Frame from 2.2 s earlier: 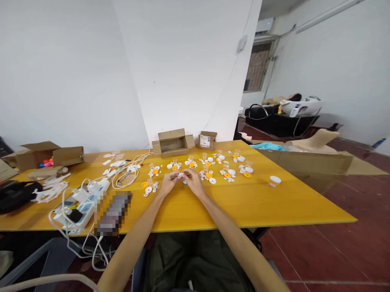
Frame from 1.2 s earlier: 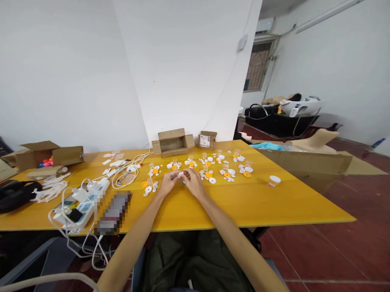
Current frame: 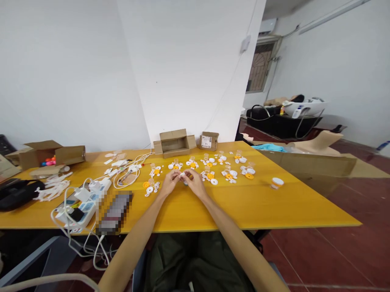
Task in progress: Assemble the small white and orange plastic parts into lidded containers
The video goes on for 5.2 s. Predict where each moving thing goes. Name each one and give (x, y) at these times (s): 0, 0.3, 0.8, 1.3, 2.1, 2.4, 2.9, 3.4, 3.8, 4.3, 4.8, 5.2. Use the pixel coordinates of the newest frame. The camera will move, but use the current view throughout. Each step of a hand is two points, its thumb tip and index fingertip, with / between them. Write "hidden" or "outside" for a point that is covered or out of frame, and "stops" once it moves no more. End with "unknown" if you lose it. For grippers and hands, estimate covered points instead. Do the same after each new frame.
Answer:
left hand: (183, 175)/(181, 176) (183, 176)/(182, 176) (183, 175)/(181, 177) (182, 176)/(180, 176) (190, 187)/(187, 176) (188, 184)/(187, 177) stops

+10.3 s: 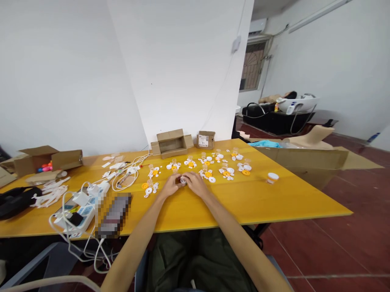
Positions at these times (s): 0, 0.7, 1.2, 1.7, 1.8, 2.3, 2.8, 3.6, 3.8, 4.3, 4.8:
left hand: (185, 184)/(184, 182) (185, 184)/(185, 182) (184, 185)/(185, 179) (186, 183)/(184, 179) (185, 182)/(183, 177) (185, 178)/(182, 173) (185, 180)/(183, 173) (186, 183)/(185, 177) (187, 184)/(183, 176) (175, 176)/(178, 168) (174, 177)/(179, 171)
right hand: (182, 178)/(179, 179) (182, 177)/(179, 181) (184, 176)/(182, 179) (184, 178)/(182, 179) (183, 176)/(183, 180) (181, 175)/(183, 176) (181, 174)/(181, 177) (184, 177)/(182, 176) (185, 177)/(182, 176) (183, 183)/(179, 174) (182, 186)/(179, 178)

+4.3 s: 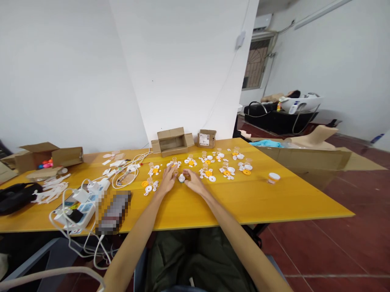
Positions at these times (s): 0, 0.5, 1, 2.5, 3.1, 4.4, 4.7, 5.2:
clear plastic cup: hidden (175, 171) (175, 168) (182, 175) (182, 175) (181, 177) (179, 176) (178, 174)
left hand: (175, 174)/(179, 166) (174, 175)/(179, 170) (175, 169)/(175, 165) (183, 177)/(186, 172) (183, 179)/(186, 174) (186, 182)/(185, 174) (186, 180)/(182, 173) (184, 176)/(183, 171)

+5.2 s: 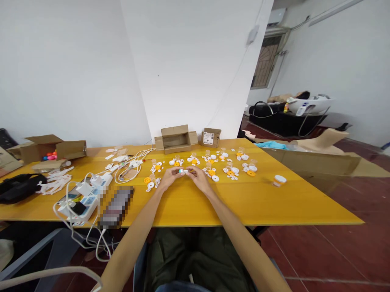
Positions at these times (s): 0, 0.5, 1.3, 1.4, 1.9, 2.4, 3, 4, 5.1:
left hand: (186, 174)/(185, 169) (183, 166)/(184, 174) (181, 166)/(181, 175) (182, 166)/(182, 175) (184, 166)/(183, 175) (184, 167)/(182, 176) stops
right hand: (185, 174)/(183, 171) (185, 175)/(183, 172) (183, 174)/(182, 172) (183, 173)/(182, 173) (184, 171)/(184, 175) (183, 172)/(187, 180) (181, 176)/(184, 175) stops

